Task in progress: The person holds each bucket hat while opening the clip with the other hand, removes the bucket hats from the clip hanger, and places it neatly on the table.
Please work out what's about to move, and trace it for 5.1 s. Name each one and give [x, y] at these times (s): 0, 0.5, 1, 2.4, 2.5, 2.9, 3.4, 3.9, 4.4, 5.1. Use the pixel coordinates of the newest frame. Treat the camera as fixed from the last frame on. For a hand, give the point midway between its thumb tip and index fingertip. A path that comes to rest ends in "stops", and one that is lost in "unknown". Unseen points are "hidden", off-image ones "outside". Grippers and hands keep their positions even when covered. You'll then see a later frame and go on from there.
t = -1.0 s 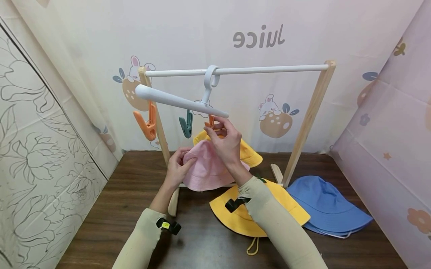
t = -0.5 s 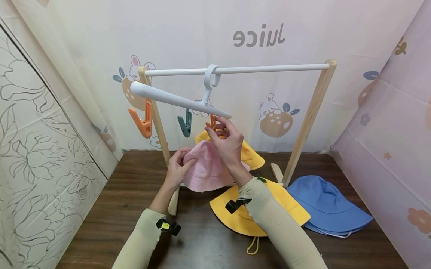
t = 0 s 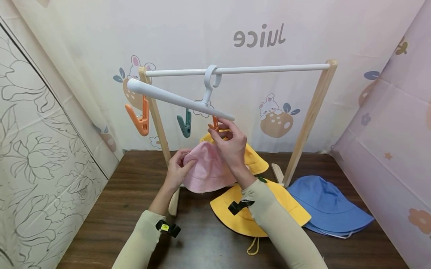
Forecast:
pink bucket hat: [209, 169] [209, 171] [209, 172] [208, 184] [208, 185] [204, 187] [201, 189] [195, 194] [191, 198] [190, 206]
left hand: [201, 157] [200, 158] [199, 161] [194, 172] [193, 172] [189, 174] [185, 176] [179, 181] [175, 186] [176, 193]
right hand: [219, 124] [222, 127] [227, 130] [241, 144] [242, 144] [246, 146] [251, 143] [257, 141] stops

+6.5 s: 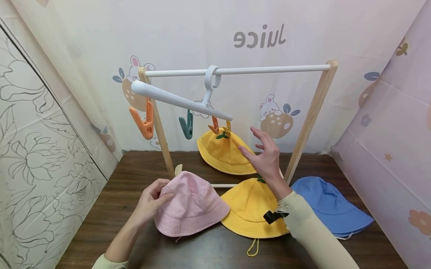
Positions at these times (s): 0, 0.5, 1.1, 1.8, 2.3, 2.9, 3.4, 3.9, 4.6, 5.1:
pink bucket hat: hidden hidden [192, 201] [190, 209] [190, 208] [194, 212] stops
left hand: [179, 192] [180, 191] [183, 191] [183, 196] [182, 196] [180, 193] [180, 191] [180, 187] [188, 185] [197, 179]
right hand: [252, 138] [250, 137] [250, 134] [249, 135] [247, 135] [248, 133] [244, 134] [245, 130] stops

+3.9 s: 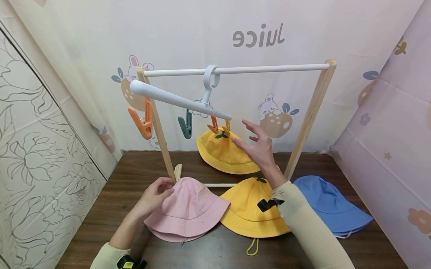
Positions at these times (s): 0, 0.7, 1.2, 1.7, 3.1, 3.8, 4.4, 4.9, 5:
left hand: [179, 187] [188, 185] [197, 179] [204, 171] [212, 149] [213, 141] [214, 136] stops
right hand: [245, 129] [245, 128] [244, 127] [243, 128] [240, 132] [238, 131] stops

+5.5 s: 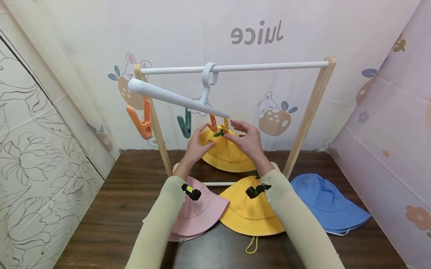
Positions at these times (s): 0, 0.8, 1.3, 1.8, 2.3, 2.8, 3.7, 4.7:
left hand: [216, 132] [221, 134] [223, 137] [224, 140] [225, 140] [223, 142] stops

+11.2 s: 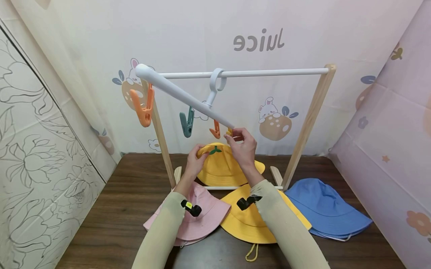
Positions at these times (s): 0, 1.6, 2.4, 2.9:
white clip hanger with colored clips: [201, 107] [201, 109] [204, 115] [219, 115]
left hand: [214, 151] [214, 154] [213, 158] [213, 160]
right hand: [235, 133] [239, 133] [244, 130] [243, 130]

